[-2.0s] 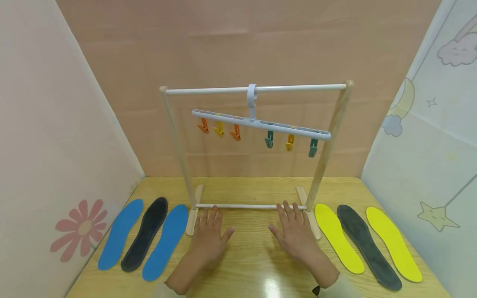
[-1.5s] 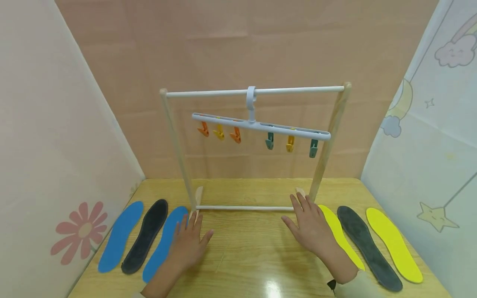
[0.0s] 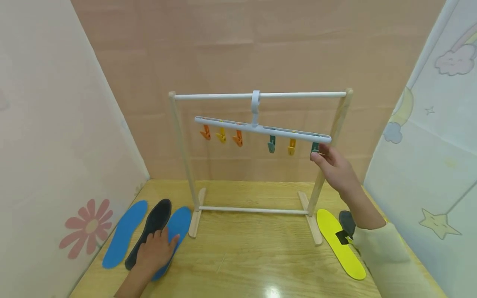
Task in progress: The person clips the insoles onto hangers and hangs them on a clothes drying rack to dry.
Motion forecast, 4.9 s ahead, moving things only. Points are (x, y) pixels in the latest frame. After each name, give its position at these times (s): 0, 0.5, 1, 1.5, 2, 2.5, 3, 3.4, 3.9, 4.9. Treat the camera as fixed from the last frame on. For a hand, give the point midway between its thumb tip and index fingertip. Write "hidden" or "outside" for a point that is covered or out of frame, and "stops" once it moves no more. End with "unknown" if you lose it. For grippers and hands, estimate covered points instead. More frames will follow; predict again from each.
blue insole: (172, 240) (172, 240) (172, 244) (171, 243) (170, 240) (177, 240) (179, 242) (189, 239) (199, 234) (218, 227)
left hand: (173, 237) (168, 245) (172, 249) (170, 239) (168, 232) (174, 230) (175, 232) (187, 232) (196, 228) (219, 221)

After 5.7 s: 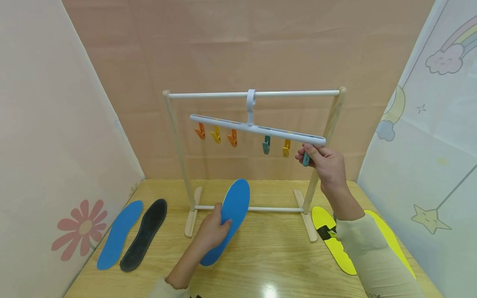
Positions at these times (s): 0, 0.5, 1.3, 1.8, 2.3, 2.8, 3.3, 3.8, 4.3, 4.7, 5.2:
blue insole: (228, 221) (236, 221) (248, 219) (255, 216) (262, 214) (269, 214) (275, 212) (281, 210) (285, 209) stops
left hand: (231, 216) (239, 216) (252, 216) (260, 215) (266, 212) (273, 211) (278, 210) (285, 208) (290, 207) (291, 205) (292, 203)

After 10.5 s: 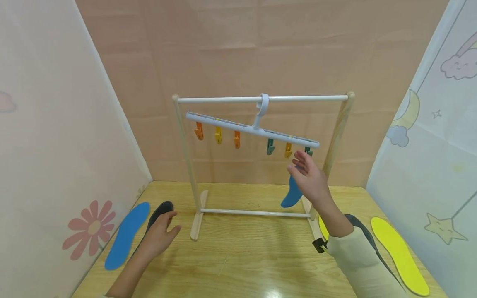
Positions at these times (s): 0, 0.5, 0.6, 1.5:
left hand: (179, 223) (170, 222) (167, 223) (143, 224)
right hand: (297, 158) (294, 152) (293, 150) (292, 146)

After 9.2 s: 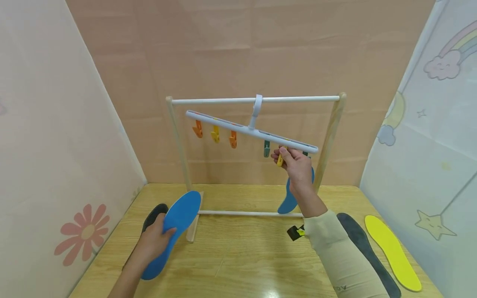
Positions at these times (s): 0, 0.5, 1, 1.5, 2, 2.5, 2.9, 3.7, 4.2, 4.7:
blue insole: (173, 233) (181, 231) (186, 229) (193, 227) (204, 225) (212, 222) (219, 219) (228, 217) (232, 215) (240, 212)
left hand: (172, 226) (180, 225) (185, 224) (192, 221) (203, 220) (212, 216) (220, 215) (229, 212) (233, 210) (241, 208)

